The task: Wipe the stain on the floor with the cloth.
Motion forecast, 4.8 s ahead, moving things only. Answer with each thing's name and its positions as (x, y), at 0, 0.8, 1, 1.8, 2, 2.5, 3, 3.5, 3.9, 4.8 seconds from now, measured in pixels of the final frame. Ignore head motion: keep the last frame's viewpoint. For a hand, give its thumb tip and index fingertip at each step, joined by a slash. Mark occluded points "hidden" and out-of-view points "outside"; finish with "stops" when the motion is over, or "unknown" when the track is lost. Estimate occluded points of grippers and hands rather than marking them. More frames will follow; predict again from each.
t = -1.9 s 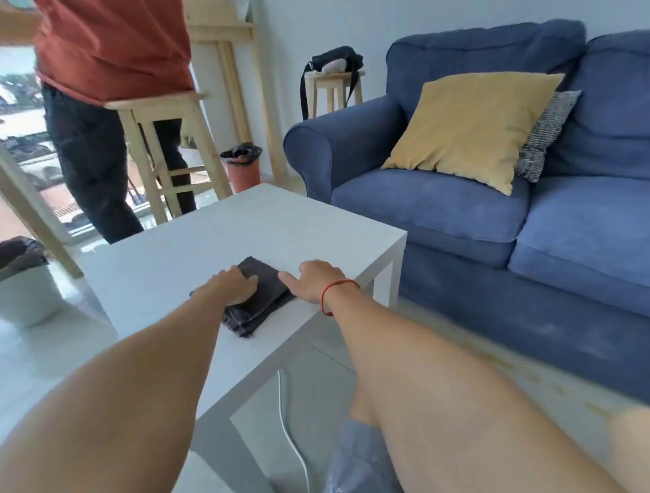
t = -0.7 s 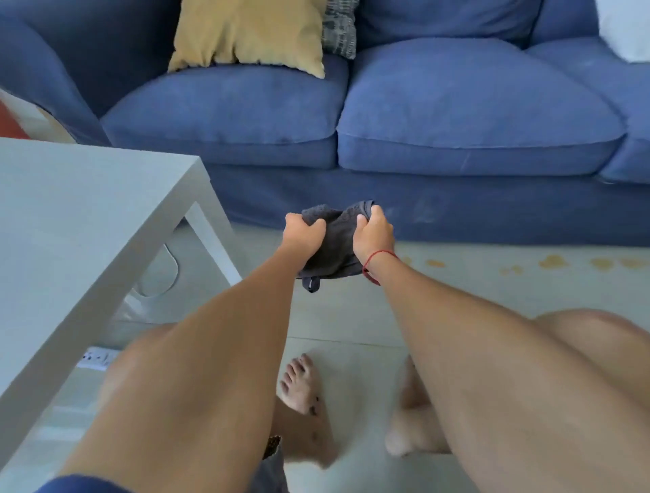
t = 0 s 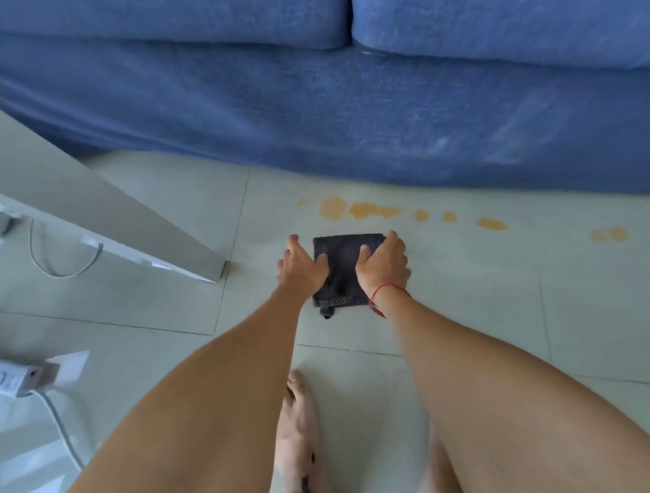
dark gray folded cloth: (346, 269) (360, 239) (340, 239) (338, 224) (333, 247) (346, 227) (353, 264) (419, 260) (389, 238) (396, 227)
left hand: (322, 254)/(296, 238) (288, 247)/(269, 223) (288, 247)/(269, 223) (276, 245)/(253, 223) (274, 246)/(252, 223) (275, 246)/(253, 222) (276, 242)/(256, 220) (342, 233)/(330, 210) stops
right hand: (367, 245)/(392, 233) (334, 230)/(342, 210) (313, 235)/(317, 214) (310, 220)/(314, 200) (310, 254)/(307, 238) (319, 219)/(322, 199) (330, 267)/(328, 249) (398, 251)/(399, 234) (364, 233)/(365, 214) (368, 222)/(378, 200)

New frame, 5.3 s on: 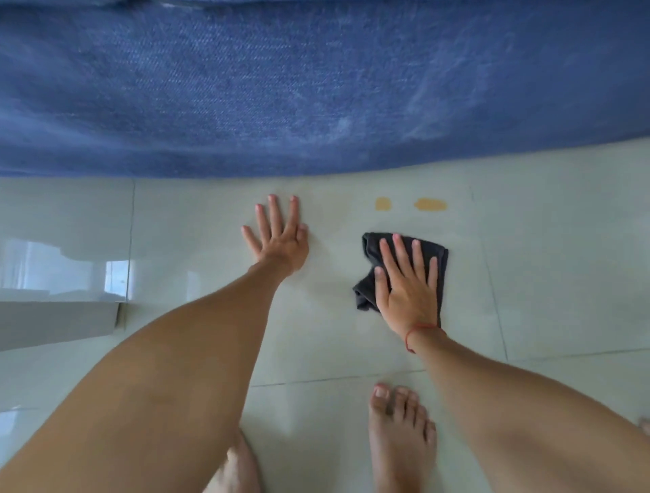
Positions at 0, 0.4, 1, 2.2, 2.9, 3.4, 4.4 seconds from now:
dark gray folded cloth: (403, 276) (384, 228) (430, 264) (419, 216) (391, 242) (300, 243) (266, 253)
left hand: (300, 224)/(292, 197) (309, 223)/(296, 195) (307, 219)/(297, 192) (310, 220)/(297, 192) (238, 246)/(225, 218) (234, 246)/(224, 218) (194, 261)/(182, 234)
right hand: (380, 271)/(385, 245) (354, 219)/(364, 191) (409, 257)/(415, 234) (387, 204)/(399, 181) (362, 233)/(367, 209) (270, 249)/(269, 227) (239, 270)/(231, 248)

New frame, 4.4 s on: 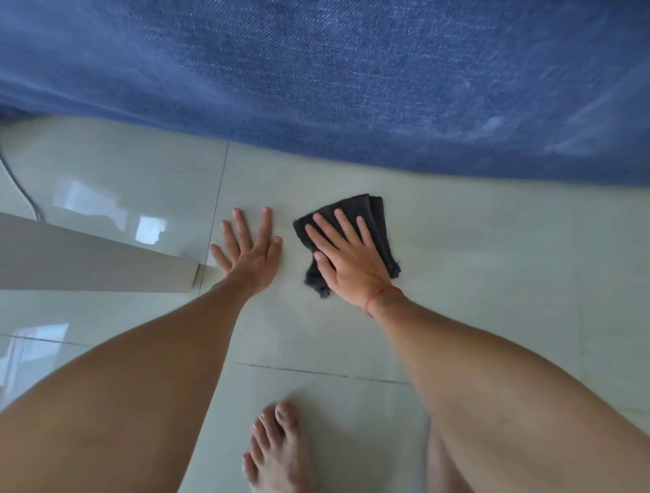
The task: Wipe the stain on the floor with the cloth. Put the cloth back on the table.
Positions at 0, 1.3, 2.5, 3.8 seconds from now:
dark gray folded cloth: (348, 243) (389, 227) (355, 290) hidden
left hand: (277, 238)/(267, 208) (276, 237)/(268, 208) (339, 283)/(311, 269) unknown
right hand: (320, 256)/(313, 231) (354, 217)/(362, 189) (370, 283)/(392, 285) unknown

